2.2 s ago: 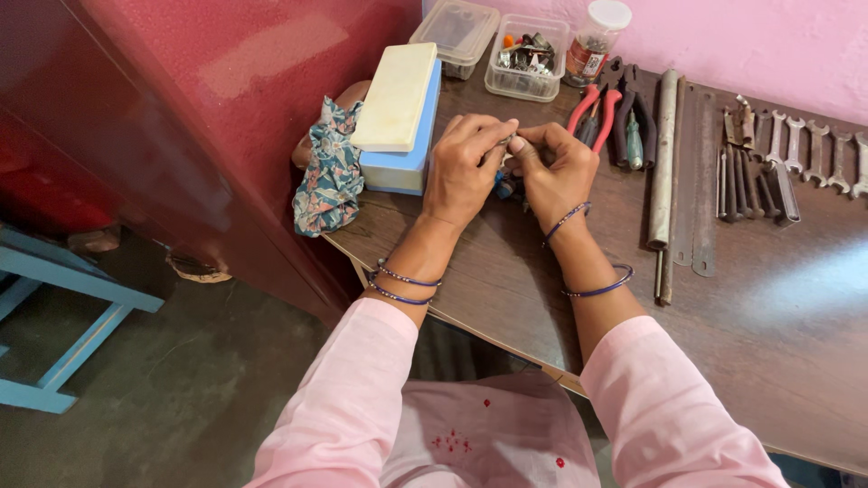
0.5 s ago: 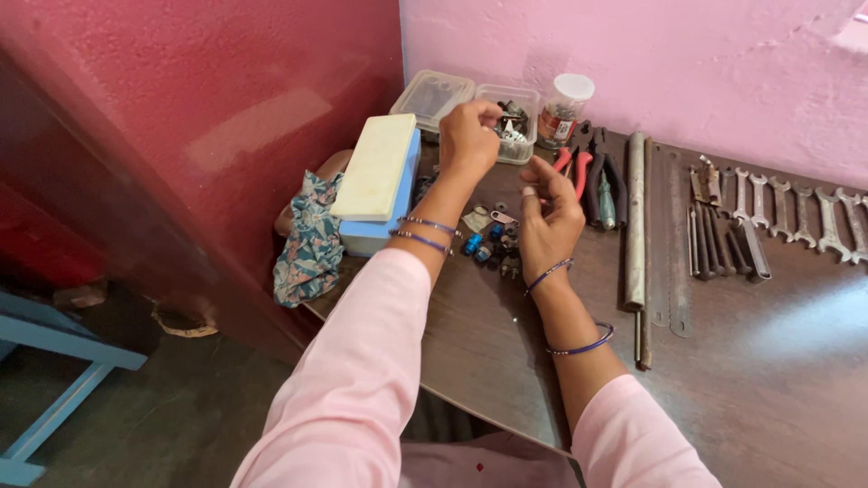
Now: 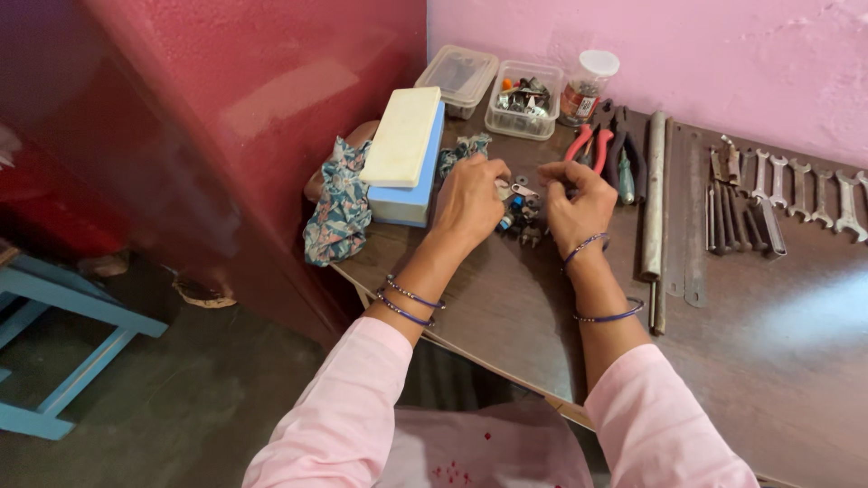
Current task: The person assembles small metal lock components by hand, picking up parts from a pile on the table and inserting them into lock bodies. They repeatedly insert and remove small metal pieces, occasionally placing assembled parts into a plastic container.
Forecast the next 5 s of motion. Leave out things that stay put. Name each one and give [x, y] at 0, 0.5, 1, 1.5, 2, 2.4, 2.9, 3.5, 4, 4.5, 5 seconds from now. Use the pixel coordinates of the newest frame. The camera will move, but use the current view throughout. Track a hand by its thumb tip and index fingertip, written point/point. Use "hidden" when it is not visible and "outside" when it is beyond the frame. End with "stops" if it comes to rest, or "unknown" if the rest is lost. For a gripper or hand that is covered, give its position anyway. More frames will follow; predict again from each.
small floral cloth: [467, 149] [467, 149] [467, 149] [467, 149] [460, 144] [517, 106] [506, 76] [543, 67] [542, 70] [516, 59] [507, 62]
small blue knob: [495, 215] [495, 216] [495, 216] [528, 178] [546, 162] [534, 153] [536, 151] [539, 148] [532, 143] [550, 134] [553, 123]
left hand: [491, 184]/[505, 175] [492, 209]/[495, 199] [480, 210]/[485, 156] [490, 194]/[500, 157] [481, 177]/[486, 169] [522, 158]/[527, 129] [518, 163]/[530, 138] [532, 140]/[536, 140] [524, 139]/[525, 139] [502, 125]/[500, 125] [500, 125]/[492, 124]
right hand: [558, 181]/[545, 167] [517, 206]/[512, 195] [498, 228]/[494, 209] [535, 172]/[528, 165] [547, 165]/[548, 160] [527, 160]/[535, 153] [538, 161]/[531, 167] [549, 150]/[542, 158] [540, 149]/[538, 154] [556, 132]/[558, 138] [569, 127]/[566, 131]

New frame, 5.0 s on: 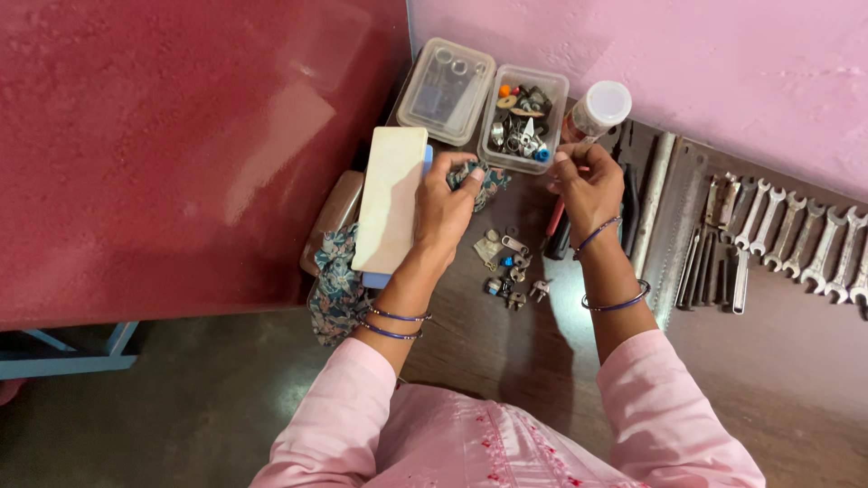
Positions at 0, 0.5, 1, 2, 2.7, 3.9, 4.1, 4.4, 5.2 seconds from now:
small floral cloth: [477, 180] [478, 192] [480, 204] [475, 179] [473, 183] [471, 197] [474, 206] [487, 211] [484, 201]
small blue knob: [507, 262] [505, 240] [502, 218] [526, 159] [518, 143] stops
flat slotted metal link: [514, 244] [514, 244] [514, 244] [514, 244] [514, 244] [518, 207] [510, 203] [505, 205] [500, 203]
left hand: [480, 173]/[473, 161] [484, 181]/[472, 172] [486, 194]/[483, 186] [475, 177]/[464, 166] [473, 192]/[470, 168] [466, 223]/[475, 191] [488, 203]/[483, 196] [500, 193]/[497, 188] [496, 193]/[483, 174]
right hand: [560, 153]/[557, 153] [509, 265]/[502, 247] [503, 229]/[505, 211] [523, 171]/[528, 162] [512, 223]/[516, 215] [518, 215]/[513, 198] [515, 211]/[515, 204] [502, 212]/[512, 191] [499, 213]/[510, 190]

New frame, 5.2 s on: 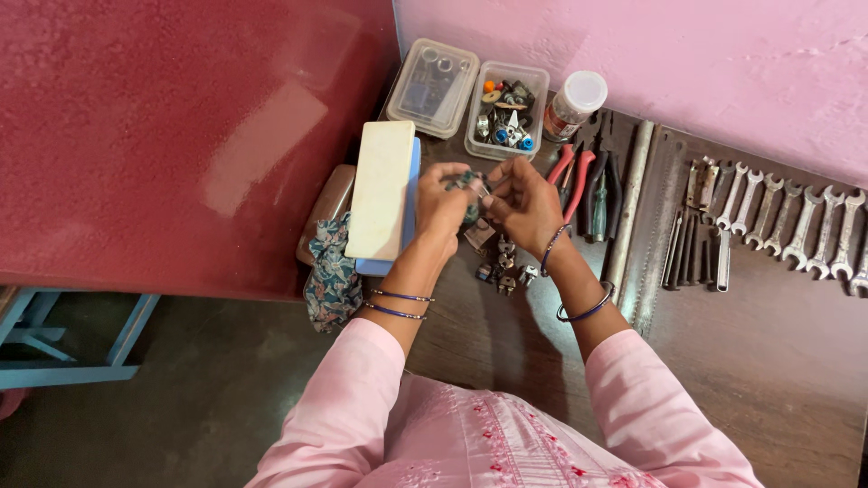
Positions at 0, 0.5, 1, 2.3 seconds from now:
small floral cloth: [467, 188] [449, 179] [458, 183] [460, 183]
flat slotted metal link: [483, 191] [483, 194] [523, 132] hidden
left hand: [480, 185]/[467, 169] [459, 170]/[447, 161] [468, 179]/[463, 173] [457, 190]/[456, 166]
right hand: [483, 202]/[492, 180] [489, 207]/[490, 183] [525, 143]/[525, 141] [486, 218]/[478, 211]

